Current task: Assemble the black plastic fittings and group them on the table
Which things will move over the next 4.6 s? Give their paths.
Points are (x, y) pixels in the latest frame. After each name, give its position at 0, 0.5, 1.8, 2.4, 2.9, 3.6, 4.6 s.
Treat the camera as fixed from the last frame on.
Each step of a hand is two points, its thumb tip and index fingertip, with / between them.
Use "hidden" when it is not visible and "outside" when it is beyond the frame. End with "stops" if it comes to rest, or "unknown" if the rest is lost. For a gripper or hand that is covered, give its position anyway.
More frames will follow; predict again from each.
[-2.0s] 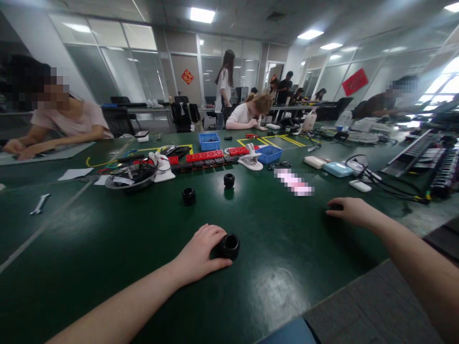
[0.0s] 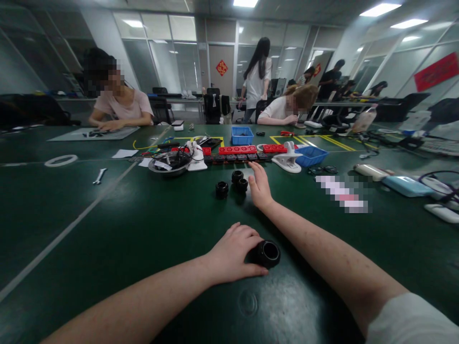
black plastic threaded fitting body: (263, 254) (278, 253) (282, 258) (286, 252) (267, 253) (258, 249) (266, 249)
black plastic ring nut: (269, 253) (278, 250) (281, 255) (286, 250) (269, 251) (258, 247) (266, 245)
black plastic cable gland: (242, 185) (242, 185) (255, 184) stops
black plastic cable gland: (237, 177) (237, 177) (253, 176) stops
black plastic cable gland: (222, 189) (222, 189) (244, 182) (240, 185) stops
left hand: (268, 277)/(266, 248) (267, 280)/(263, 227) (257, 187)/(252, 170) (256, 203)/(255, 183) (273, 274)/(272, 246) (265, 272)/(267, 233) (265, 252)/(262, 211)
right hand: (250, 175)/(248, 163) (302, 274)/(265, 230) (278, 286)/(257, 242) (282, 272)/(264, 241) (261, 267)/(266, 247) (273, 246)/(255, 239) (275, 237)/(265, 219)

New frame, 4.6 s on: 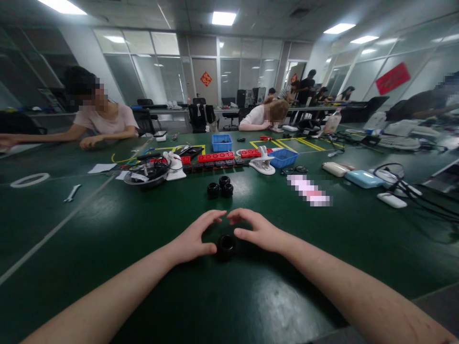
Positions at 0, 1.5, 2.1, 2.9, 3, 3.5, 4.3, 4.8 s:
black plastic threaded fitting body: (227, 247) (232, 246) stops
left hand: (223, 251)/(226, 213) (232, 249)/(249, 240) (235, 243)/(227, 238) (226, 247)/(243, 250) (226, 248)/(242, 248) (233, 248)/(232, 238) (226, 249)/(244, 241) (230, 249)/(229, 238)
right hand: (232, 235)/(227, 220) (231, 262)/(222, 241) (232, 264)/(225, 243) (233, 264)/(224, 245) (233, 264)/(226, 246) (232, 262)/(223, 242) stops

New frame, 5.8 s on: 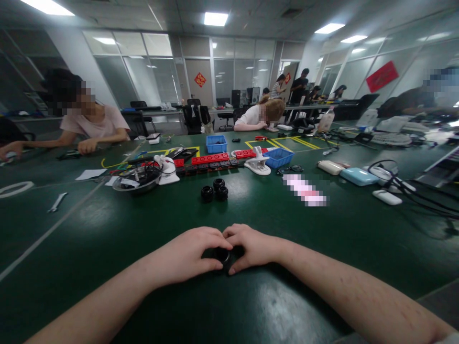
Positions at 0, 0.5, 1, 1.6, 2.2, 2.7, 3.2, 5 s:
left hand: (221, 267)/(237, 253) (230, 269)/(225, 252) (233, 255)/(224, 243) (219, 267)/(238, 249) (235, 268)/(215, 251) (217, 264)/(239, 257) (224, 266)/(229, 250) (228, 268)/(227, 249)

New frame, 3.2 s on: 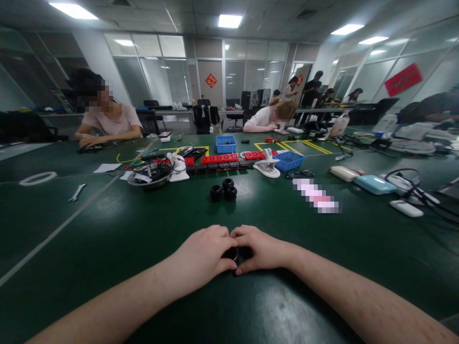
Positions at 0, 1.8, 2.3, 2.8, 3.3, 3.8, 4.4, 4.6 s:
black plastic threaded fitting body: (240, 255) (231, 257) (231, 256) (231, 256) (234, 254) (239, 254) (235, 264) (236, 262)
left hand: (234, 265)/(238, 250) (238, 268)/(237, 249) (237, 268)/(236, 249) (236, 269)/(234, 249) (236, 266)/(234, 249) (239, 261)/(225, 251) (226, 275)/(249, 263) (225, 267)/(245, 258)

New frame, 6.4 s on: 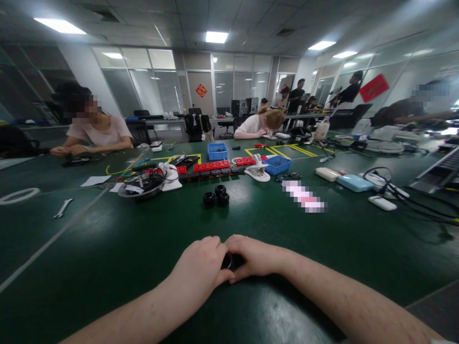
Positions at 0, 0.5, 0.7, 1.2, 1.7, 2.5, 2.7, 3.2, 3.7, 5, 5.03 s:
black plastic threaded fitting body: (231, 262) (229, 262) (227, 263) (230, 264) (230, 262) (229, 265) (230, 264) (232, 263) (231, 262) (223, 251) (223, 251)
black plastic ring nut: (227, 261) (225, 261) (222, 262) (225, 262) (223, 261) (225, 263) (225, 262) (228, 262) (226, 261) (227, 247) (228, 246)
left hand: (229, 275)/(225, 256) (240, 275)/(232, 253) (226, 278)/(238, 254) (225, 271)/(227, 262) (232, 267)/(224, 258) (225, 274)/(233, 262) (226, 275)/(230, 257) (231, 274)/(222, 259) (237, 265)/(223, 260) (227, 270)/(229, 248) (227, 268)/(229, 247)
right hand: (230, 284)/(220, 265) (230, 283)/(220, 263) (232, 283)/(214, 259) (231, 283)/(219, 264) (230, 284)/(218, 261) (231, 286)/(218, 265) (232, 287)/(215, 263) (230, 287)/(224, 266) (231, 285)/(221, 264) (226, 262)/(219, 241) (226, 261)/(218, 239)

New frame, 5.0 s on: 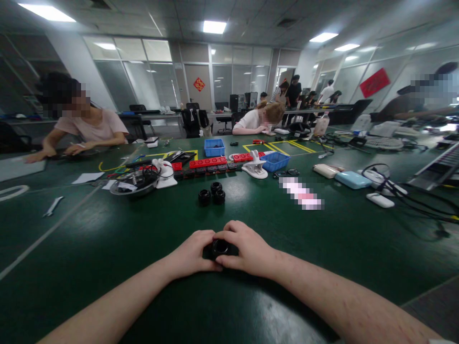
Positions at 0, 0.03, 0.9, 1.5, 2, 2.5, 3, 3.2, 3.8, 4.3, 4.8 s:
black plastic threaded fitting body: (217, 251) (217, 251) (215, 249) (218, 246) (215, 246) stops
black plastic ring nut: (221, 247) (222, 246) (220, 247) (235, 218) (239, 211) (235, 224) (237, 228) (237, 234) (238, 238) (237, 244) (236, 241)
left hand: (220, 270)/(223, 247) (221, 269)/(223, 247) (225, 260)/(222, 243) (226, 260)/(220, 242) (224, 257)/(216, 242) (224, 257)/(216, 242) (223, 258)/(216, 242) (223, 258)/(216, 242) (223, 257)/(216, 242) (223, 258)/(217, 242) (224, 252)/(213, 240)
right hand: (219, 263)/(212, 240) (219, 262)/(212, 239) (222, 258)/(210, 240) (232, 224)/(237, 217) (239, 220)/(243, 220) (235, 231)/(239, 231) (233, 236)/(229, 219) (234, 244)/(231, 229) (235, 250)/(233, 235) (233, 259)/(231, 239) (227, 266)/(224, 220)

